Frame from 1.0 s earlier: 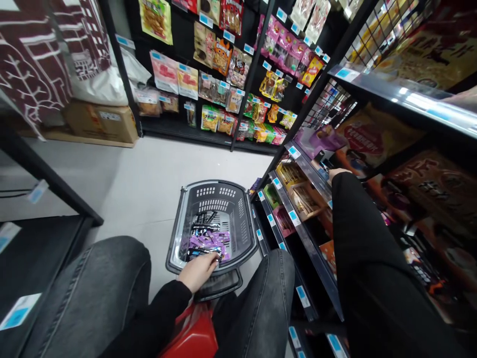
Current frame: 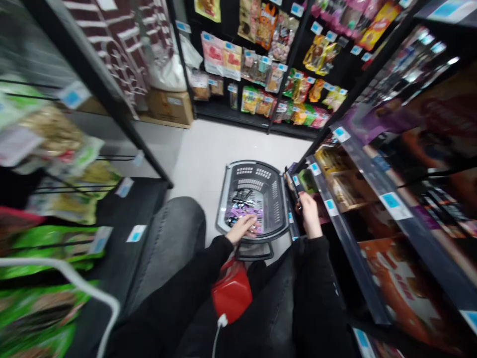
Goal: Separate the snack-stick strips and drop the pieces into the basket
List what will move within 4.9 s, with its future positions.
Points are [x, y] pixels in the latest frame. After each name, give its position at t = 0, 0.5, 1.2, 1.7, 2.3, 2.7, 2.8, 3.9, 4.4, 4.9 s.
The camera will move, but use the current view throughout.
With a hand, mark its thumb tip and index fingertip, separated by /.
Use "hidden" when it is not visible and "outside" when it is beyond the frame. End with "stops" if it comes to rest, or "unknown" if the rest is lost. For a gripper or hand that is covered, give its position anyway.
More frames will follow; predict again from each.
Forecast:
black snack-stick strip: [293, 192] [251, 213] [252, 217] [251, 219] [253, 218] [251, 218] [248, 217] hidden hidden hidden
left hand: [258, 218]/[260, 218] [256, 218]/[253, 213] [253, 214]/[251, 213] [254, 213]/[252, 212] [256, 217]/[250, 212] [252, 212]/[248, 211] [243, 207]/[243, 208] [250, 215]/[249, 214] [251, 234]/[250, 237] [248, 239]/[247, 238]
right hand: [303, 193]/[298, 199] [260, 222]/[258, 217] [260, 222]/[257, 220] [259, 224]/[257, 219] [259, 230]/[258, 230] [256, 231]/[256, 228] [256, 234]/[255, 231] [310, 196]/[309, 192] unknown

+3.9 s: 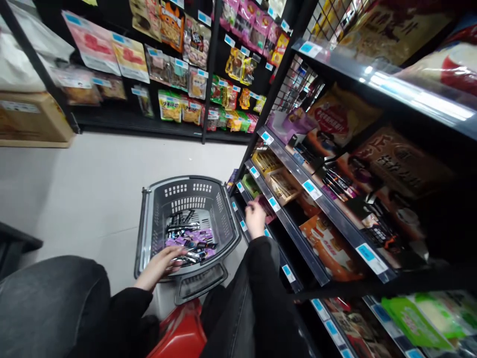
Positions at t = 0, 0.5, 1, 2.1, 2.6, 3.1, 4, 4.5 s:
black snack-stick strip: hidden hidden [312, 149] [200, 257] [205, 258] [197, 252] [206, 246] [204, 256]
left hand: [182, 250]/[182, 249] [189, 272]/[189, 276] [187, 281]/[187, 278] [193, 264]/[193, 254] [195, 265]/[195, 261] [192, 259]/[176, 249] [179, 256]/[186, 242] [202, 270]/[195, 278]

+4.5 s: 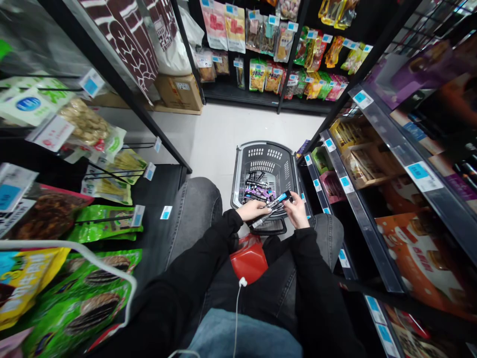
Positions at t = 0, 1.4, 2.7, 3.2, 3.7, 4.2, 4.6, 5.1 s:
black snack-stick strip: hidden hidden hidden [448, 96] [269, 198] [277, 200] [276, 203] [276, 205]
left hand: [272, 212]/[266, 216] [268, 211]/[270, 205] [258, 212]/[260, 211] [263, 213]/[263, 211] [261, 191]/[262, 186] [269, 203]/[269, 195] [268, 207]/[270, 199] [268, 207]/[270, 200]
right hand: [283, 202]/[287, 194] [305, 196]/[306, 197] unknown

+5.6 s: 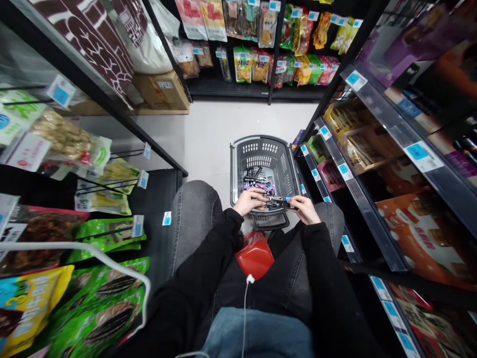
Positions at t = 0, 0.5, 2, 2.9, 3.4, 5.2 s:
black snack-stick strip: [274, 201] [275, 196] [281, 199] [285, 200] hidden hidden
left hand: [268, 204]/[268, 200] [266, 194]/[263, 197] [280, 211]/[277, 211] [274, 218]/[277, 205] [251, 183]/[252, 184] [264, 197]/[266, 199]
right hand: [289, 201]/[291, 202] [284, 200]/[294, 192] [290, 194]/[291, 185] [305, 188]/[305, 191] [295, 184]/[296, 184] outside

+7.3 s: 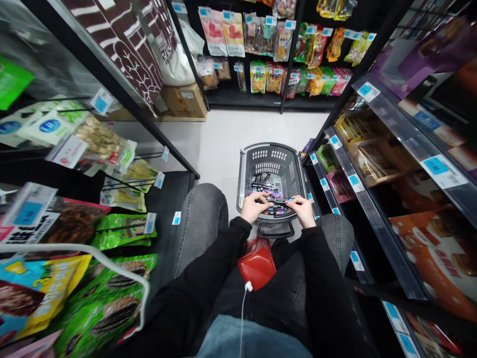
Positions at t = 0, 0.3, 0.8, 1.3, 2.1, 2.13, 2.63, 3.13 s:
black snack-stick strip: [277, 200] [275, 199] [281, 201] [279, 201] [284, 206] [283, 206] [280, 205] [287, 209]
left hand: [273, 203]/[267, 203] [271, 203]/[260, 193] [266, 206]/[271, 193] [270, 205]/[272, 194] [272, 218]/[273, 215] [273, 219]/[274, 216] [283, 215]/[282, 212] [281, 229]/[283, 219]
right hand: [286, 202]/[290, 206] [285, 202]/[295, 199] [296, 202]/[300, 196] [301, 200]/[303, 198] [292, 199]/[294, 193] [291, 200]/[293, 194] [287, 197]/[290, 196] [305, 193]/[303, 198]

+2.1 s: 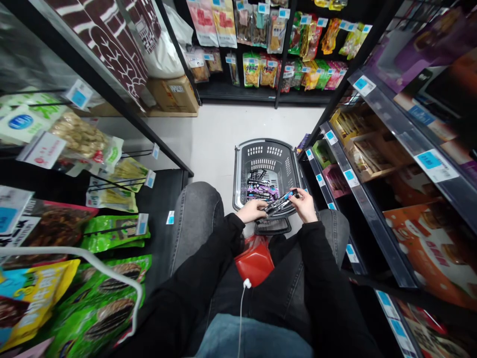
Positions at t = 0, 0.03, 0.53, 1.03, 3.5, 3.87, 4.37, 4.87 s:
left hand: [269, 216]/[270, 213] [270, 216]/[270, 214] [280, 212]/[278, 209] [278, 226]/[280, 216] unknown
right hand: [289, 196]/[290, 190] [287, 197]/[289, 190] [283, 194]/[286, 193] [301, 189]/[299, 194] unknown

